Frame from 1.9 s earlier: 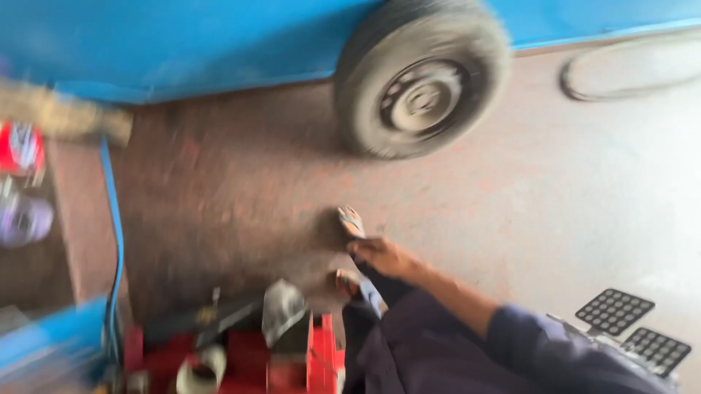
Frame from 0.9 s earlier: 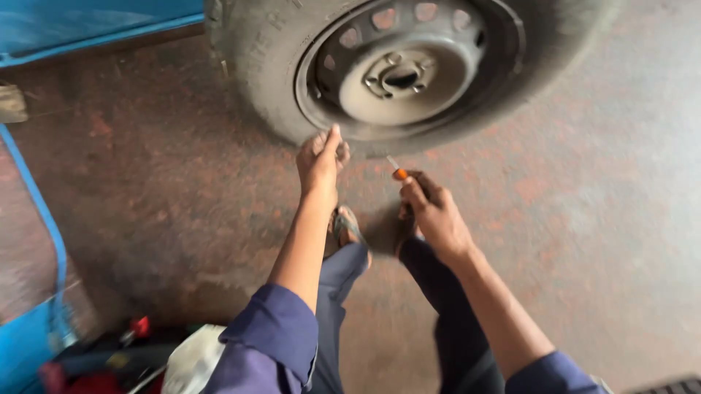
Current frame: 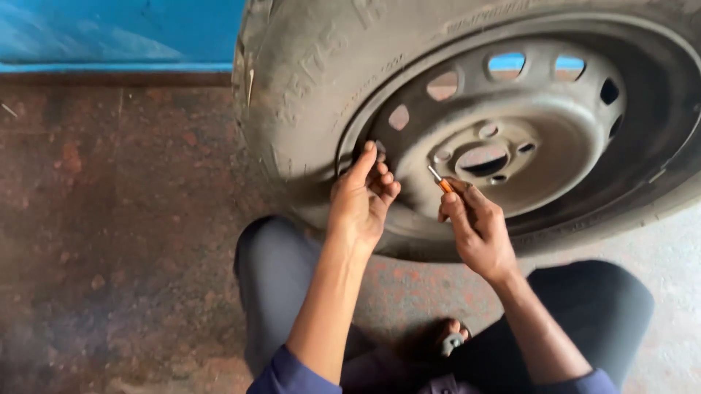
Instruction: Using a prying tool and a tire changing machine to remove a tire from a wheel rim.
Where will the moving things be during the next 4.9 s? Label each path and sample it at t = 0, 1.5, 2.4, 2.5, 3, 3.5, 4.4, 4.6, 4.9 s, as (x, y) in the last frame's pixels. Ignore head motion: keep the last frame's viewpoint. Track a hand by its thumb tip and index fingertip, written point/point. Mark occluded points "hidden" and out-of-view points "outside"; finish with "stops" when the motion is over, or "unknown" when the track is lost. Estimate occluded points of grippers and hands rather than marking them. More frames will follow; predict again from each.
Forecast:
orange-handled valve core tool: (444, 185) (416, 201) (392, 182) (392, 182) (393, 180) (396, 176) stops
left hand: (372, 149)/(381, 159) (364, 161)/(372, 171) (366, 163)/(381, 161) (367, 162)/(384, 153) (369, 156)/(390, 147) (377, 155)/(399, 145) (388, 150)/(409, 145) stops
right hand: (447, 201)/(443, 186) (415, 213)/(418, 198) (392, 192)/(394, 173) (392, 189)/(394, 170) (394, 182)/(396, 171) (396, 181)/(401, 176) (403, 184)/(411, 174) stops

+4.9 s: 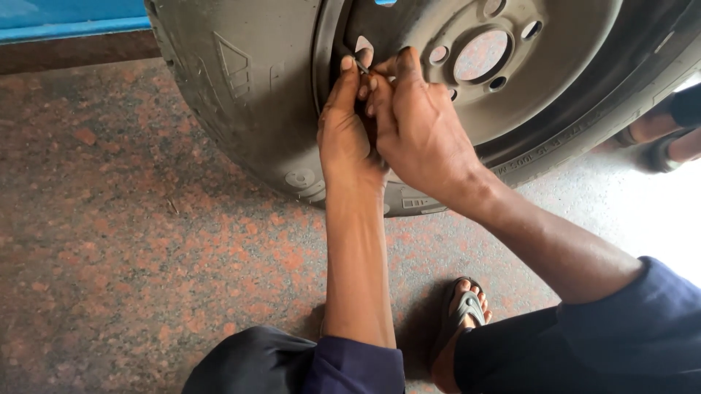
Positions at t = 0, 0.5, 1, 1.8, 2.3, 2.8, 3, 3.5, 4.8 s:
left hand: (346, 64)/(369, 53) (347, 62)/(371, 51) (342, 60)/(363, 51) (335, 64)/(348, 72) (337, 57)/(364, 55) (344, 53)/(370, 43) (346, 58)/(361, 74) (356, 61)/(363, 80) (345, 71)/(354, 71)
right hand: (378, 87)/(387, 67) (388, 66)/(387, 87) (370, 88)/(384, 76) (369, 96)/(386, 68) (374, 68)/(372, 97) (373, 68)/(377, 99) (399, 100)/(399, 62) (388, 68)/(407, 105) (405, 125)/(415, 58)

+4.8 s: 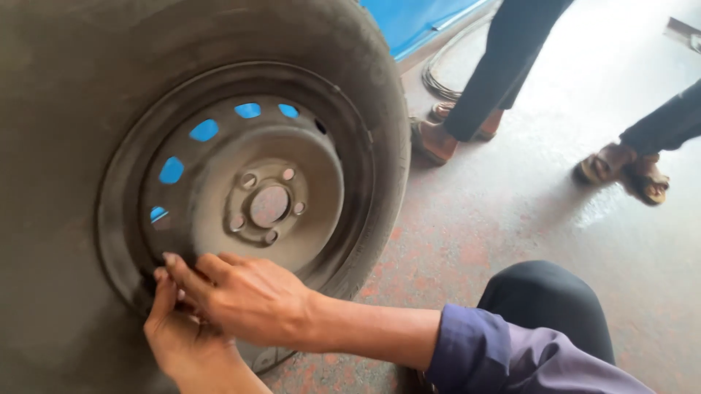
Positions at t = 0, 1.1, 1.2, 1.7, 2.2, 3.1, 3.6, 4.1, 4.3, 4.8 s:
orange-handled valve core tool: hidden (177, 282) (169, 286) (161, 288) hidden hidden (164, 286) (180, 289) (184, 295) outside
left hand: (160, 279)/(169, 273) (155, 275)/(167, 260) (153, 276)/(164, 257) (155, 276)/(165, 271) (150, 283)/(165, 272) (177, 280)/(182, 262) (163, 281)/(178, 264) (160, 279)/(167, 258) (167, 278)/(175, 260) outside
right hand: (202, 307)/(173, 266) (173, 306)/(176, 258) (174, 287)/(201, 278) (199, 306)/(167, 284) (199, 298)/(162, 274) (218, 304)/(169, 292) (191, 291)/(177, 275) (204, 305)/(175, 294) (206, 310)/(180, 294) (215, 343)/(207, 303)

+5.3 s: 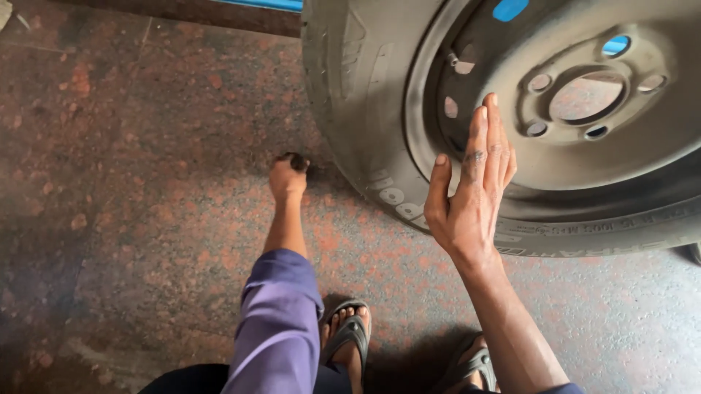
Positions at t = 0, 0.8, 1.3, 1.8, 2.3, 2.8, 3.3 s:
car tire on steel rim: (553, 93) (553, 93) (576, 82) (595, 205) outside outside outside
orange-handled valve core tool: (320, 172) (306, 177) stops
left hand: (303, 160)/(297, 160) outside outside outside unknown
right hand: (447, 158)/(486, 109) outside unknown

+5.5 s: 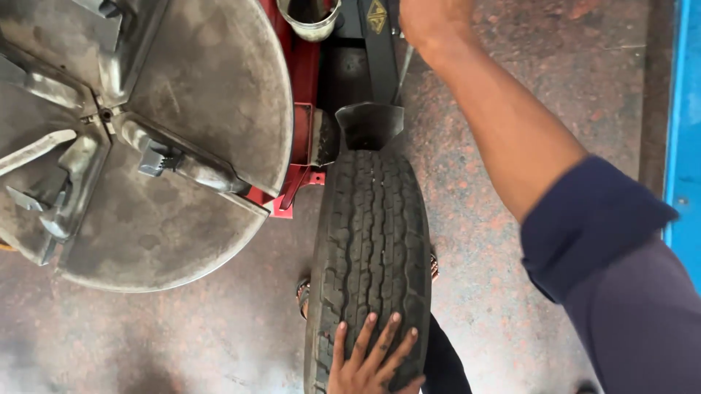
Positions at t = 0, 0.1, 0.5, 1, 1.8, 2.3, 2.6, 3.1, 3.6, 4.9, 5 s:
car tire on steel rim: (370, 279) (370, 274) (367, 245) (377, 195) (407, 201) (413, 191) (415, 190) (417, 191) (412, 194) (424, 179) (423, 180)
bead breaker arm with metal blade and handle: hidden hidden (415, 111) (435, 111) (472, 109) (476, 104) (486, 105) (494, 97) (491, 99) (501, 86) (501, 86)
left hand: (421, 378)/(410, 331) (425, 377)/(413, 328) (425, 322)/(413, 272) (437, 167)/(417, 119) (456, 172)/(428, 109) (460, 157)/(434, 101) (459, 150)/(431, 107) (459, 141)/(432, 103) (444, 162)/(440, 114) (454, 143)/(435, 96) (455, 142)/(436, 96)

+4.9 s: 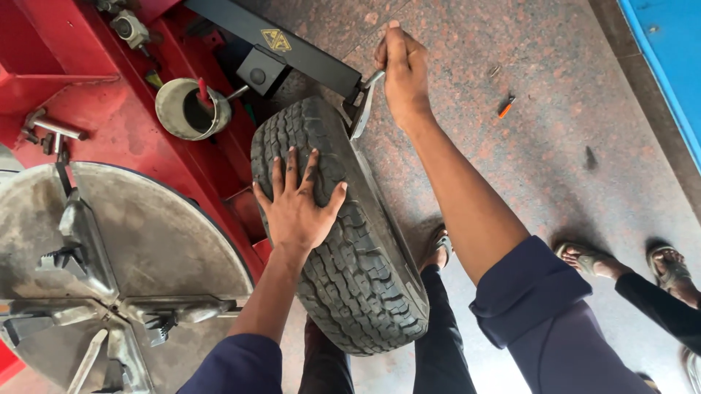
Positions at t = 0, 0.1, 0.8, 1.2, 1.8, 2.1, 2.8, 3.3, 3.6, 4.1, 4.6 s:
car tire on steel rim: (340, 225) (339, 227) (336, 225) (336, 225) (330, 230) (322, 235) (322, 230) (320, 228) (318, 232) stops
bead breaker arm with metal blade and handle: (359, 107) (360, 107) (357, 111) (357, 110) (354, 116) (347, 124) (350, 120) (348, 118) (345, 123) (344, 128) (343, 130)
left hand: (344, 186)/(312, 152) (344, 185)/(313, 151) (335, 175)/(299, 148) (335, 174)/(298, 146) (326, 182)/(291, 154) (314, 194)/(282, 163) (316, 186)/(283, 157) (314, 186)/(280, 156) (312, 189)/(280, 159) stops
right hand: (395, 28)/(385, 64) (396, 27)/(384, 62) (399, 29)/(387, 64) (398, 27)/(384, 62) (393, 32)/(378, 63) (377, 36)/(364, 67) (372, 26)/(362, 59) (371, 25)/(359, 59) (368, 29)/(357, 63) (368, 41)/(356, 70) (369, 48)/(357, 81)

